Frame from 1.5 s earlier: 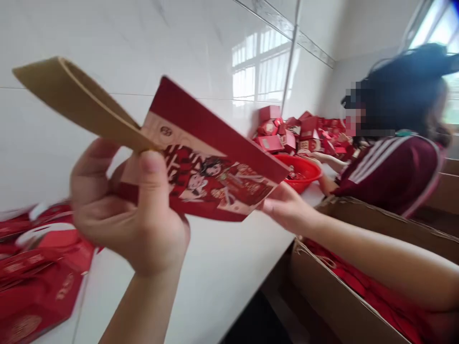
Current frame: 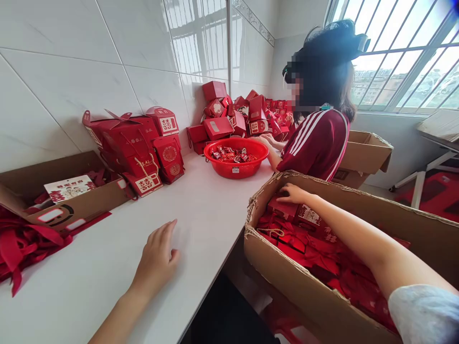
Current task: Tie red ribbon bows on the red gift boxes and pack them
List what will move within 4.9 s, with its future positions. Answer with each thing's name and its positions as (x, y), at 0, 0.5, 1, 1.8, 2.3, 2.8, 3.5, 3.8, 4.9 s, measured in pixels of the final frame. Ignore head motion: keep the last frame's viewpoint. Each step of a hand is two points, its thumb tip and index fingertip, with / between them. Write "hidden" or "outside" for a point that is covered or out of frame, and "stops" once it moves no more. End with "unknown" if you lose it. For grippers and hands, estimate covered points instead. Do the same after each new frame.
small open cardboard box of red straps: (65, 196) (65, 196) (65, 196) (75, 203) (58, 204) (101, 240) (117, 257) (111, 265) (68, 194)
white card with wedding couple illustration: (70, 188) (70, 188) (70, 188) (70, 188) (65, 194) (113, 222) (148, 245) (145, 250) (104, 188)
left hand: (174, 247)/(178, 222) (174, 250)/(178, 232) (142, 295)/(152, 269) (120, 314)/(126, 294) (118, 318)/(125, 295) (103, 324)/(107, 302) outside/(126, 315) (95, 320)/(125, 292) (84, 219)/(101, 208)
right hand: (278, 200)/(279, 194) (280, 203)/(283, 203) (151, 201)/(150, 194) (67, 217)/(78, 216) (53, 213)/(65, 214) (104, 207)/(123, 209) (96, 222)/(102, 222) (91, 227)/(93, 230) (42, 176)/(31, 181)

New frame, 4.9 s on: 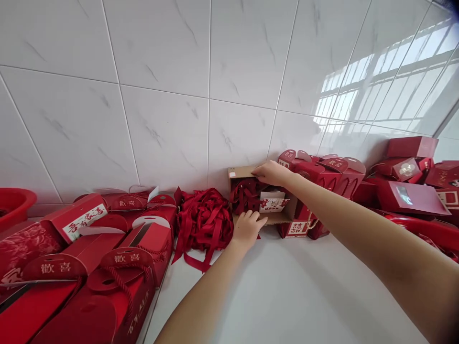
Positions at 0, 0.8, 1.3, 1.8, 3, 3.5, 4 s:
small open cardboard box of red straps: (260, 198) (252, 205) (255, 209) stops
white card with wedding couple illustration: (273, 203) (265, 231) stops
small red gift box with gold emblem and cord handles: (111, 306) (111, 306) (111, 306) (121, 301) outside outside outside
loose red ribbon: hidden hidden hidden (355, 269) hidden (245, 159) (245, 250)
left hand: (256, 223)/(266, 219) (257, 238)/(253, 232) (245, 284)/(255, 277) (132, 320)/(122, 276) outside/(193, 333) outside outside/(197, 340)
right hand: (259, 179)/(251, 180) (272, 210)/(267, 205) (278, 249)/(275, 248) (287, 271)/(283, 261) unknown

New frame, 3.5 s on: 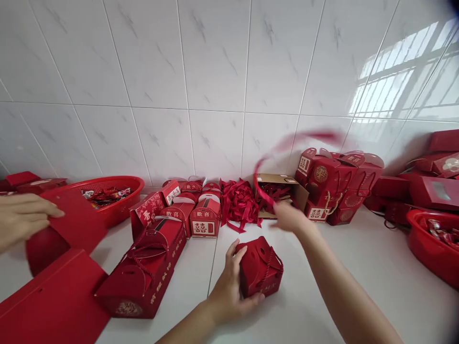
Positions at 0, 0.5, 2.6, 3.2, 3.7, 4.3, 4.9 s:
small red gift box with gold emblem and cord handles: (260, 268) (262, 270) (221, 241) stops
loose red ribbon: (271, 156) (271, 221) stops
plain red tapered gift box: hidden hidden (284, 275) (294, 270) (294, 271) (322, 271) (322, 271)
red strap handle with flower-shaped end: hidden hidden hidden hidden (275, 193) (333, 230) (368, 308)
left hand: (260, 300)/(246, 251) (258, 294)/(248, 249) (266, 274)/(254, 261) (283, 257)/(282, 258) (287, 264)/(278, 236) (289, 221)/(290, 216) (344, 284)/(375, 287)
right hand: (267, 214)/(268, 208) (277, 277)/(260, 240) (274, 212)/(270, 213) (271, 190)/(276, 189) (285, 190)/(286, 188) (335, 221)/(329, 210) (387, 305)/(376, 287)

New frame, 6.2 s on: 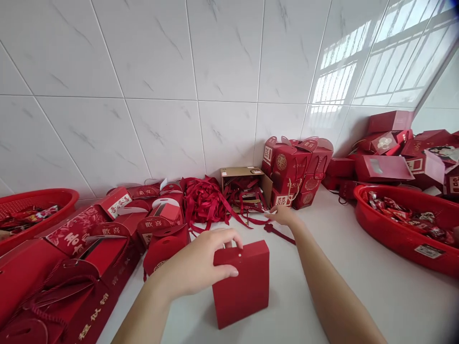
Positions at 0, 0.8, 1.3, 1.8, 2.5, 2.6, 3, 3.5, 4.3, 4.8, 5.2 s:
white card with wedding couple illustration: hidden (268, 182) (268, 210) (249, 227) (244, 235) stops
plain red tapered gift box: (242, 284) (237, 254) (240, 251) (240, 255) (243, 249) stops
red strap handle with flower-shaped end: (280, 233) (280, 233) (280, 233) hidden hidden hidden hidden (270, 216) (283, 211) (306, 241) (303, 257)
left hand: (235, 269)/(241, 253) (234, 230)/(236, 235) (237, 228)/(235, 232) (241, 227)/(237, 222) (239, 223)/(238, 223) (240, 223)/(238, 224) (240, 226)/(234, 219) (242, 225)/(236, 224) (240, 224)/(233, 225) stops
right hand: (266, 212)/(268, 212) (280, 195)/(289, 198) (276, 223)/(284, 223) (265, 234)/(262, 222) (252, 224)/(248, 221) (252, 224)/(248, 221) (254, 221)/(251, 220) (266, 231)/(261, 225) (284, 194)/(280, 188) (302, 200)/(295, 196) (293, 218)/(284, 211)

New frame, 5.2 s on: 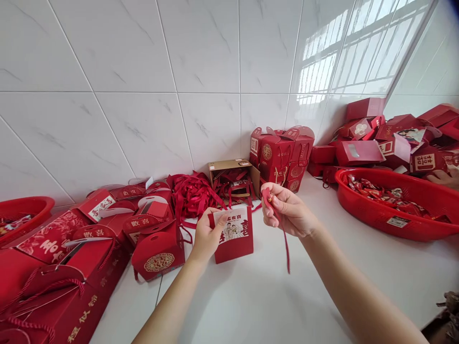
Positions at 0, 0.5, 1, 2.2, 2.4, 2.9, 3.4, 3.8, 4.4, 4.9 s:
white card with wedding couple illustration: (232, 226) (232, 231) (243, 227) (246, 244) (244, 245) (247, 242) (255, 236) (236, 263) (241, 262) (264, 255)
plain red tapered gift box: (233, 236) (227, 242) (241, 232) (249, 247) (249, 257) (253, 257) (257, 250) (240, 269) (241, 270) (252, 264)
red strap handle with flower-shaped end: (283, 234) (279, 244) (247, 249) (256, 237) (254, 237) (254, 232) (241, 223) (206, 230) (221, 277) (228, 272)
left hand: (227, 214)/(222, 217) (220, 223)/(217, 224) (239, 239)/(243, 237) (268, 252)/(241, 243) (259, 238)/(240, 243) (256, 238)/(243, 237) (236, 237)/(236, 237) (188, 216)/(182, 207) (217, 255)/(247, 243) (244, 254)/(263, 248)
right hand: (272, 199)/(266, 195) (276, 226)/(271, 231) (268, 242)/(241, 249) (259, 240)/(263, 219) (260, 243)/(261, 228) (258, 237)/(270, 225) (260, 214)/(276, 208) (251, 245)/(270, 243) (256, 274)/(287, 294) (261, 260)/(287, 277)

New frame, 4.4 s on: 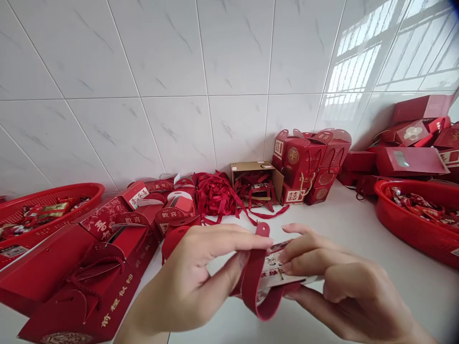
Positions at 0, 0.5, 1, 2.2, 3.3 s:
white card with wedding couple illustration: (276, 270) (303, 267) (308, 264) hidden (255, 239)
plain red tapered gift box: (276, 278) (289, 275) (296, 273) (297, 251) (263, 261)
red strap handle with flower-shaped end: (255, 282) (263, 278) (270, 287) (284, 297) (221, 202)
left hand: (250, 258)/(288, 252) (279, 262)/(303, 260) (275, 271)/(306, 272) (273, 267)/(311, 281) (223, 216)/(203, 184)
right hand: (291, 286)/(330, 317) (296, 272)/(333, 298) (302, 270)/(342, 295) (309, 266)/(299, 263) (295, 325)/(292, 261)

